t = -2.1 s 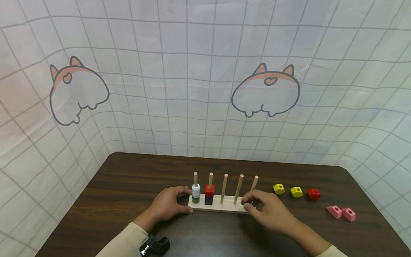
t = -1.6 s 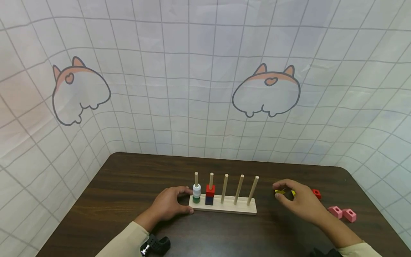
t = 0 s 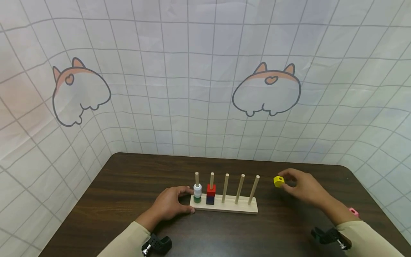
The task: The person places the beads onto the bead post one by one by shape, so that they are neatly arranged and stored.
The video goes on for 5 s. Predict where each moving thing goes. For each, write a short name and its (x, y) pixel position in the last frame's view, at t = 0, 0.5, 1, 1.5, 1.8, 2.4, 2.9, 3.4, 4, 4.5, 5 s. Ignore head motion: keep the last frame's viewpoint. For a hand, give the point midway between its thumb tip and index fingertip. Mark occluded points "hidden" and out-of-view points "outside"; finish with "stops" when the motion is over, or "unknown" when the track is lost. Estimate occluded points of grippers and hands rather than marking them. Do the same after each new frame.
yellow pentagon bead: (279, 181) (277, 176) (275, 172) (269, 168) (265, 167) (255, 167) (244, 167) (234, 167) (228, 171) (227, 175) (226, 178)
right hand: (276, 179) (276, 174) (273, 171) (267, 167) (264, 167) (254, 166) (244, 166) (234, 165) (228, 168) (227, 172) (228, 175)

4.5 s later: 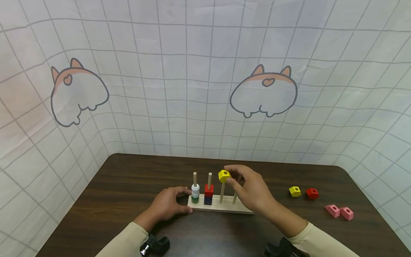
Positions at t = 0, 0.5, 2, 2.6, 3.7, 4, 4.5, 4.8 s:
yellow pentagon bead: (224, 176) (224, 179) (221, 199) stops
right hand: (225, 173) (225, 175) (224, 193) (228, 192) (266, 193) (280, 186) (286, 184) (288, 188)

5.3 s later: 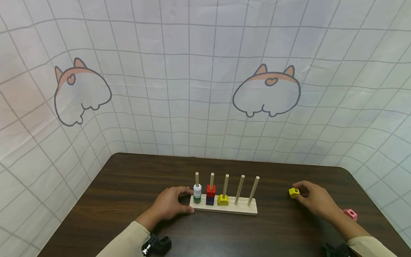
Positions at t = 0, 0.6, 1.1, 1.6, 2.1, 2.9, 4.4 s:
yellow pentagon bead: (294, 193) (291, 185) (284, 175) (278, 172) (269, 170) (253, 167) (229, 171)
right hand: (290, 190) (287, 182) (281, 173) (276, 170) (268, 169) (252, 166) (230, 170)

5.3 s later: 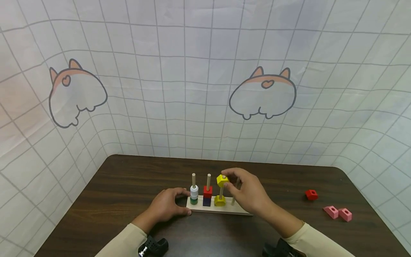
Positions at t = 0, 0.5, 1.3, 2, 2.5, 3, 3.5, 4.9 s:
yellow pentagon bead: (222, 181) (223, 183) (221, 194) stops
red pentagon bead: (311, 194) (311, 194) (311, 194) (311, 194) (311, 194) (311, 194) (311, 194) (301, 192)
right hand: (222, 178) (224, 176) (223, 188) (225, 189) (238, 199) (271, 191) (296, 180) (295, 190)

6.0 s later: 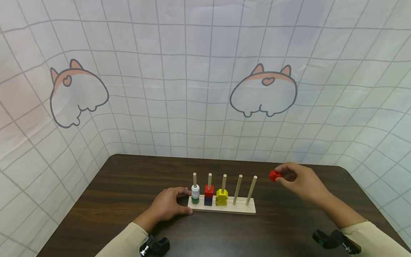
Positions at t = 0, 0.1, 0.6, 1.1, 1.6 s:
red pentagon bead: (275, 176) (273, 174) (265, 172) (254, 170) (244, 166)
right hand: (273, 174) (272, 173) (263, 171) (253, 169) (243, 166)

